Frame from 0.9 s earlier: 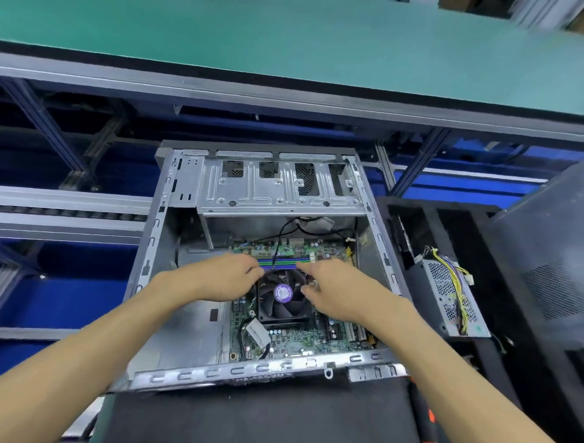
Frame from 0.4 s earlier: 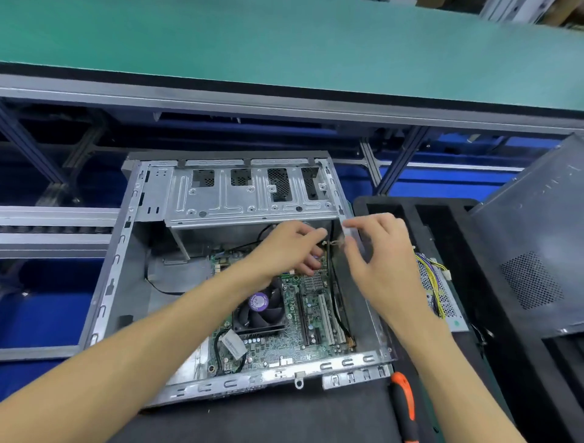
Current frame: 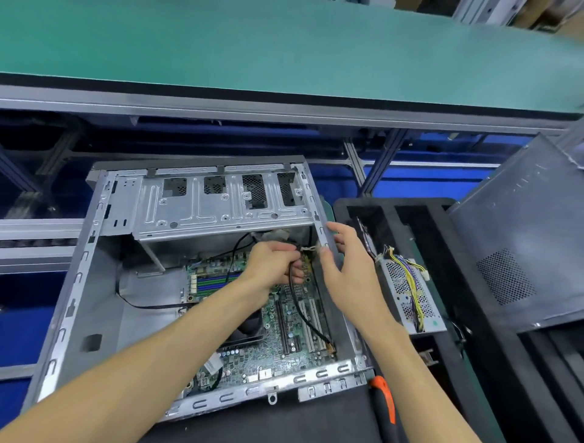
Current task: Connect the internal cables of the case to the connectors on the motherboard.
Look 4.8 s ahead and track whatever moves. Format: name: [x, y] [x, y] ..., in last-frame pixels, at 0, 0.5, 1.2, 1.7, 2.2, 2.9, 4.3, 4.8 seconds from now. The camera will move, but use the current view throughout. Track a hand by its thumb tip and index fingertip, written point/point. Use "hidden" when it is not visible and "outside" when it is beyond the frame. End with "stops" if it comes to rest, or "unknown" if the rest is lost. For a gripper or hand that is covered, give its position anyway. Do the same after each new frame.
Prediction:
thick black internal cable: [294, 296] [302, 297] [298, 297] [297, 297] [295, 297] [300, 296] [309, 296] [309, 296]
thin black internal cable: [217, 257] [217, 257] [217, 257] [217, 257] [217, 257] [217, 257] [216, 254] [231, 252]
left hand: [298, 255]/[296, 252] [293, 255]/[303, 244] [304, 254]/[304, 247] [306, 258]/[303, 246] [299, 251]/[300, 243] [294, 245]/[298, 239] [219, 258]/[211, 253] [257, 261]/[262, 245]

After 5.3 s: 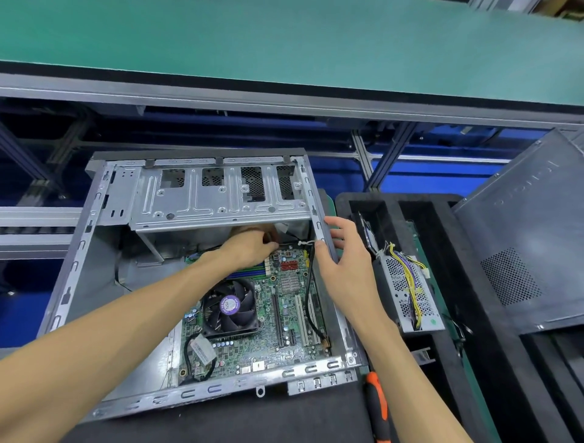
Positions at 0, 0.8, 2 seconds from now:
open metal computer case: [206, 279] [206, 279] [210, 263]
thin black internal cable: [233, 245] [197, 249] [197, 249]
left hand: [276, 241]/[268, 245] [170, 257]/[180, 242] [112, 232]/[93, 202]
right hand: [319, 240]/[324, 218] [305, 246]/[323, 213] [318, 247]/[332, 209]

